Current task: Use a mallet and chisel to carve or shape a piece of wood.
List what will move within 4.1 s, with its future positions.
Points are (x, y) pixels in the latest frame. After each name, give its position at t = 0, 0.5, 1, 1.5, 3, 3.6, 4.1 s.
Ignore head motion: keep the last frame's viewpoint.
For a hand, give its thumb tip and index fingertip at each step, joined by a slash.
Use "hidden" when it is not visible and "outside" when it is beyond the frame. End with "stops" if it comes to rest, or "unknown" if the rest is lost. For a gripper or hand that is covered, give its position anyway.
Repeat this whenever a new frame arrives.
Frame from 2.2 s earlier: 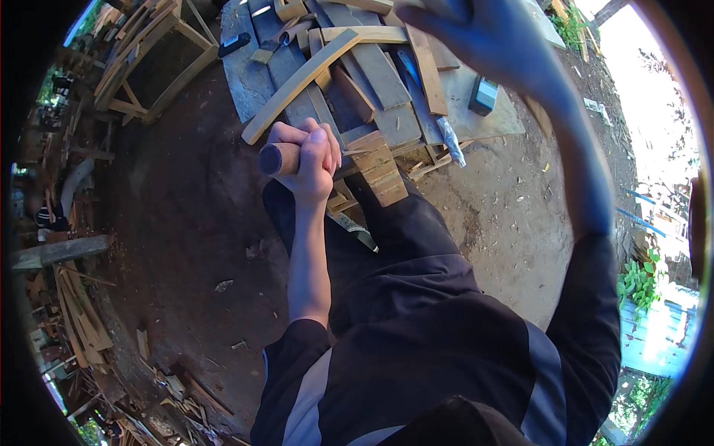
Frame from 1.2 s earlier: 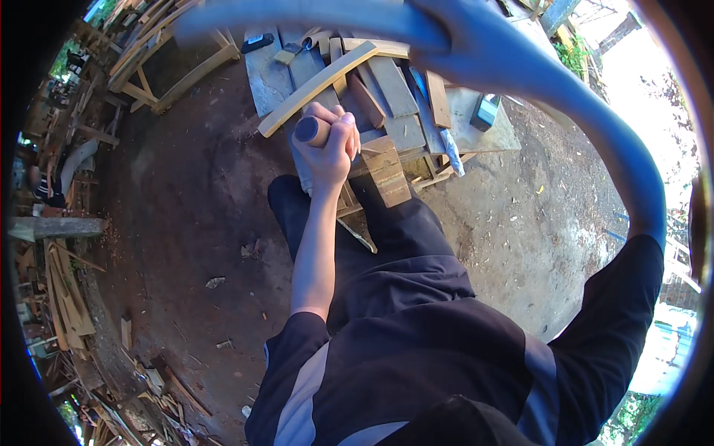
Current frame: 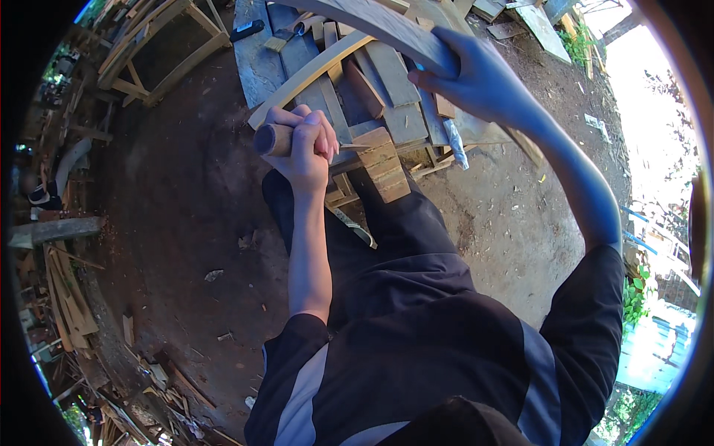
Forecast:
wooden-handled chisel: (299, 142) (309, 138) (313, 127) (292, 142) (299, 146) (318, 146) (311, 125)
curved wooden stick mallet: (435, 54) (366, 66) (369, 68) (445, 1) (336, 31) (358, 101) outside
left hand: (315, 113)/(303, 129) (334, 112)/(325, 126) (344, 108)/(331, 123) (306, 113)/(295, 129) (323, 120)/(310, 137) (348, 122)/(338, 139) (342, 108)/(328, 125)
right hand: (412, 75)/(429, 50) (384, 63)/(357, 36) (397, 70)/(389, 36) (409, 20)/outside (331, 66)/(353, 33) (355, 55)/(346, 38) outside

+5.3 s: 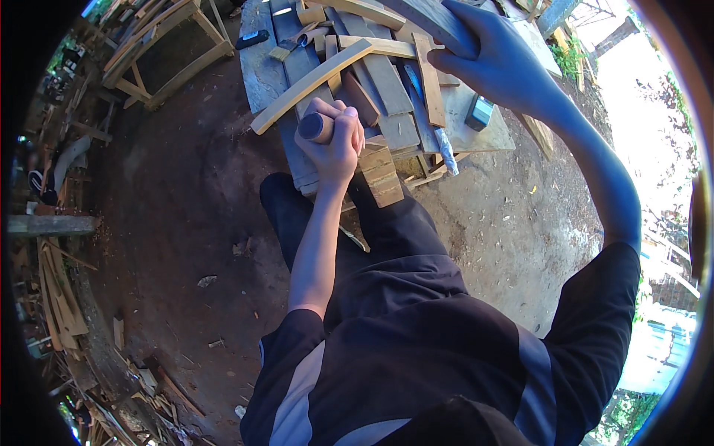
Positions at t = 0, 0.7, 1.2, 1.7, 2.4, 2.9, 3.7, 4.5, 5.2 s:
wooden-handled chisel: (322, 130) (362, 116) (351, 93) (366, 159) (324, 141) (319, 138) (327, 131) (342, 180) (322, 137)
curved wooden stick mallet: (457, 36) (416, 56) (506, 8) (477, 22) (458, 49) (447, 44) (411, 21) (465, 64) (474, 77)
left hand: (356, 109)/(343, 125) (388, 106)/(376, 117) (379, 82)/(369, 95) (400, 140)/(382, 150) (347, 113)/(336, 131) (345, 112)/(333, 128) (357, 107)/(345, 124) (371, 151)/(360, 163) (335, 108)/(328, 126)
right hand: (437, 54)/(454, 39) (457, 96)/(459, 71) (454, 40)/(460, 18) (454, 37)/(476, 24) (432, 62)/(444, 35) (424, 64)/(434, 35) (419, 68)/(421, 41) (451, 97)/(460, 72) (452, 96)/(464, 82)

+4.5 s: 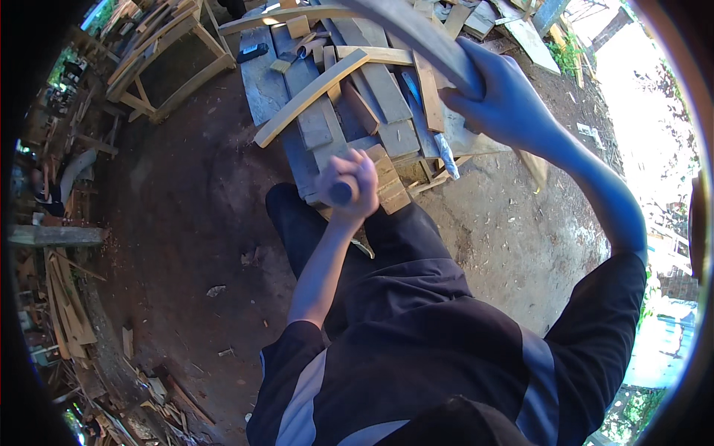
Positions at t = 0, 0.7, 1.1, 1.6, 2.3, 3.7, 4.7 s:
wooden-handled chisel: (346, 187) (325, 146) (325, 143) (325, 140) (366, 104) (315, 150) (296, 208)
curved wooden stick mallet: (457, 69) (468, 82) (458, 85) (454, 90) (409, 55) (449, 156) (428, 158)
left hand: (372, 158)/(362, 170) (336, 118)/(330, 135) (342, 115)/(335, 130) (347, 113)/(338, 128) (386, 92)/(382, 102) (331, 116)/(327, 137) (278, 179)/(283, 198)
right hand: (445, 102)/(453, 78) (448, 101)/(460, 87) (438, 103)/(453, 89) (433, 111)/(448, 97) (439, 70)/(433, 47) (429, 169)/(442, 169) (414, 185)/(423, 176)

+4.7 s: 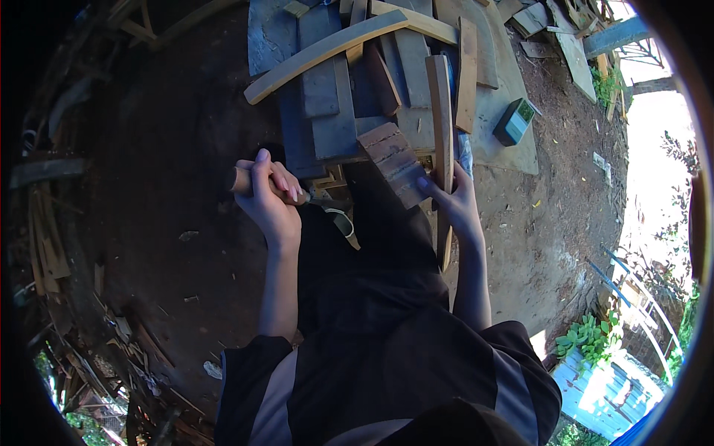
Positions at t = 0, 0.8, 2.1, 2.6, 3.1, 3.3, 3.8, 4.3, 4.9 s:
wooden-handled chisel: (279, 192) (275, 202) (448, 121) (462, 111) (457, 103) (458, 103) (458, 101) (454, 97) (464, 109)
curved wooden stick mallet: (444, 156) (451, 98) (463, 81) (470, 78) (471, 64) (472, 64) (467, 63) (467, 57) (615, 224)
wood block with saw cuts: (395, 165) (396, 133) (391, 131) stops
left hand: (263, 153)/(266, 177) (249, 167)/(259, 191) (526, 124)/(511, 94) (525, 114)/(512, 85) (521, 99)/(503, 74) (522, 100)/(503, 75) (521, 98)/(505, 72) (516, 93)/(497, 69) (521, 113)/(510, 96)
right hand: (421, 182)/(433, 173) (421, 107)/(441, 107) (439, 133)/(447, 119) (441, 122)/(450, 109) (448, 130)/(458, 117) (451, 132)/(461, 119) (452, 126)/(461, 113) (457, 122)/(466, 106) (592, 193)/(589, 198)

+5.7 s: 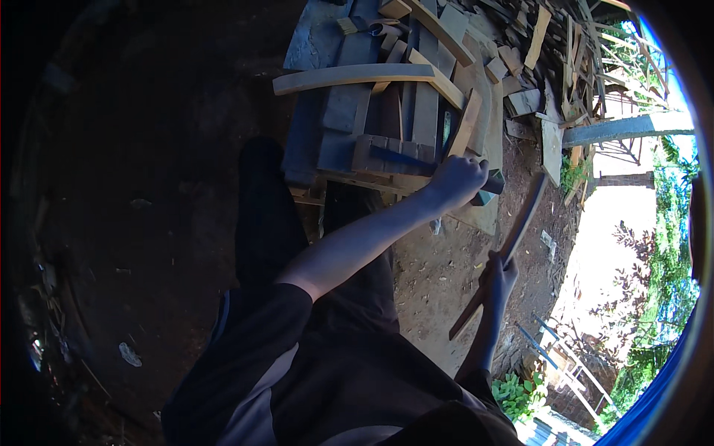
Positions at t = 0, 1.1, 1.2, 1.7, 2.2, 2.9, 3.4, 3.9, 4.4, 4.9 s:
wooden-handled chisel: (437, 169) (454, 149) (453, 148) (450, 144) (449, 161) (444, 159) (444, 161) (444, 160) (443, 162) (437, 159)
curved wooden stick mallet: (504, 256) (519, 253) (518, 252) (540, 248) (580, 254) (534, 252) (523, 236) (529, 240) (505, 230) (524, 251)
left hand: (475, 183)/(477, 175) (503, 162)/(498, 144) (503, 159)/(498, 141) (500, 153)/(493, 135) (494, 173)/(488, 160) (487, 170)/(484, 161) (486, 173)/(483, 162) (488, 174)/(483, 162) (484, 173)/(481, 162) (475, 170)/(473, 163)
right hand: (496, 255)/(498, 261) (511, 242)/(512, 247) (511, 242)/(511, 246) (535, 237)/(533, 244) (561, 235)/(562, 241) (536, 236)/(533, 239) (510, 228)/(511, 233) (532, 227)/(524, 227) (528, 225)/(525, 230) (527, 232)/(526, 236)

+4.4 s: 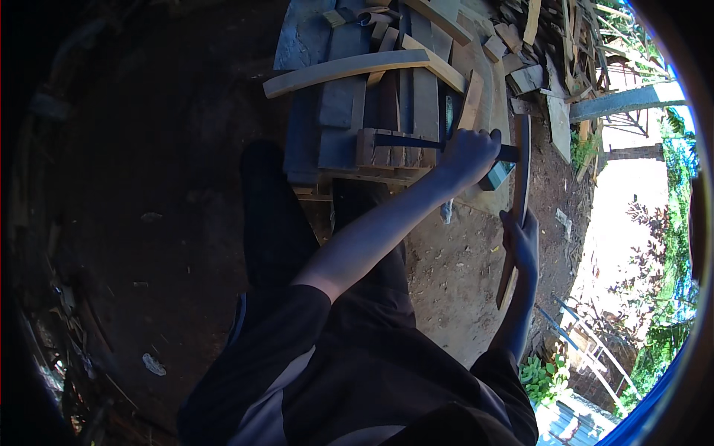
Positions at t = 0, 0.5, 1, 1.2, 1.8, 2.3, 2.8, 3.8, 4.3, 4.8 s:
wooden-handled chisel: (448, 146) (442, 143) (459, 143) (457, 143) (453, 138) (451, 134) (450, 142) (446, 145) (128, 59) (393, 42)
curved wooden stick mallet: (519, 212) (540, 232) (505, 213) (505, 212) (535, 207) (542, 208) (562, 195) (521, 215) (481, 164) (467, 206)
left hand: (492, 154)/(488, 143) (482, 152)/(480, 145) (513, 153)/(507, 130) (512, 147)/(502, 125) (506, 140)/(497, 115) (503, 130)/(493, 111) (503, 145)/(493, 128) (495, 155)/(493, 133) (81, 43)/(90, 50) (426, 51)/(394, 35)
right hand: (542, 205)/(539, 211) (542, 213)/(541, 217) (494, 204)/(494, 210) (493, 206)/(494, 213) (519, 203)/(517, 207) (529, 202)/(526, 205) (554, 203)/(557, 209) (499, 225)/(513, 226) (460, 176)/(470, 172) (446, 203)/(452, 192)

